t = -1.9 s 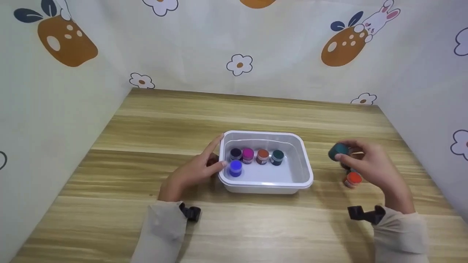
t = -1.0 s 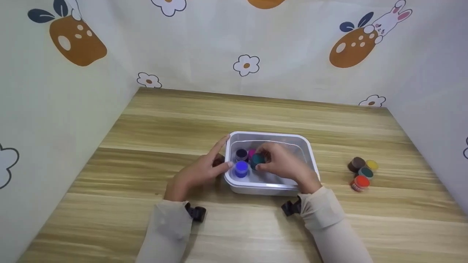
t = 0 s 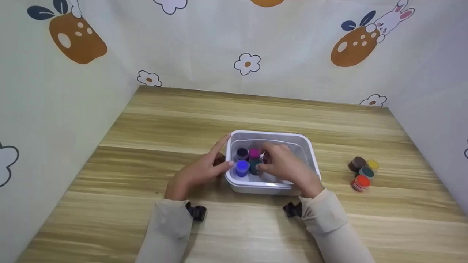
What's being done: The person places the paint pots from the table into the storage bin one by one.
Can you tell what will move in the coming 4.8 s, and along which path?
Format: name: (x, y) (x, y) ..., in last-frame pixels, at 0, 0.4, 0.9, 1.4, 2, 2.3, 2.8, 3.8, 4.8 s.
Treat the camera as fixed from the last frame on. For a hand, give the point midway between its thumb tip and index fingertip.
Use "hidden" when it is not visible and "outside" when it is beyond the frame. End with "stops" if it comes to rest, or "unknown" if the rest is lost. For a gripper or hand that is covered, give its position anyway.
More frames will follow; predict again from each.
yellow paint pot: (372, 165) hidden hidden hidden (372, 165) (372, 165) (378, 165) (322, 144) (272, 167)
right hand: (257, 164) (319, 145) (371, 161) (372, 162) (370, 167) (368, 168) (374, 166) (317, 147) (268, 170)

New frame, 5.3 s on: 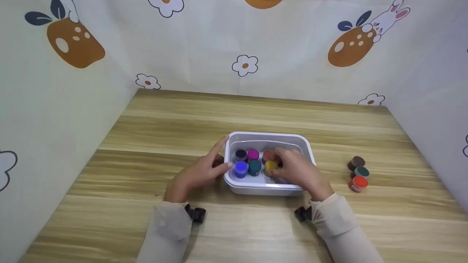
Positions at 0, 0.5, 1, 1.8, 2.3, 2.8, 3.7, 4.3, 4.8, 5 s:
dark brown paint pot: (356, 163) (356, 163) (356, 163) (356, 163) (357, 163) (366, 152) (296, 153) (285, 167) stops
right hand: (267, 169) (301, 150) (352, 154) (354, 161) (354, 162) (365, 151) (294, 157) (281, 170) (282, 169) (292, 156)

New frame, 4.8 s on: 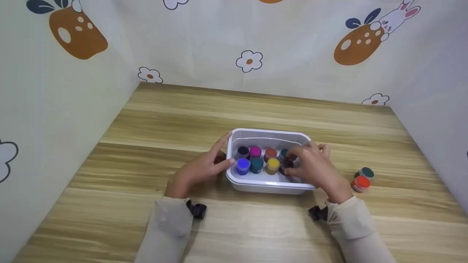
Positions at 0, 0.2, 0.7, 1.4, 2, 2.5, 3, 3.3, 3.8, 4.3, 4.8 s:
dark green paint pot: (366, 173) (366, 173) (366, 173) (366, 174) (368, 171) (360, 159) (291, 159) (259, 168) (246, 172) (242, 172) (242, 173)
right hand: (284, 167) (295, 154) (361, 159) (362, 174) (363, 172) (356, 160) (287, 162) (256, 170) (242, 175) (241, 176) (265, 160)

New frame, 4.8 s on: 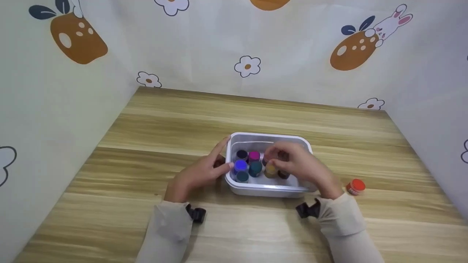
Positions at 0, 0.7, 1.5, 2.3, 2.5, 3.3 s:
bright red-orange paint pot: (355, 187) (355, 187) (357, 186) (346, 172) (335, 164) (262, 174)
right hand: (265, 163) (356, 172) (353, 187) (340, 173) (329, 166) (259, 176)

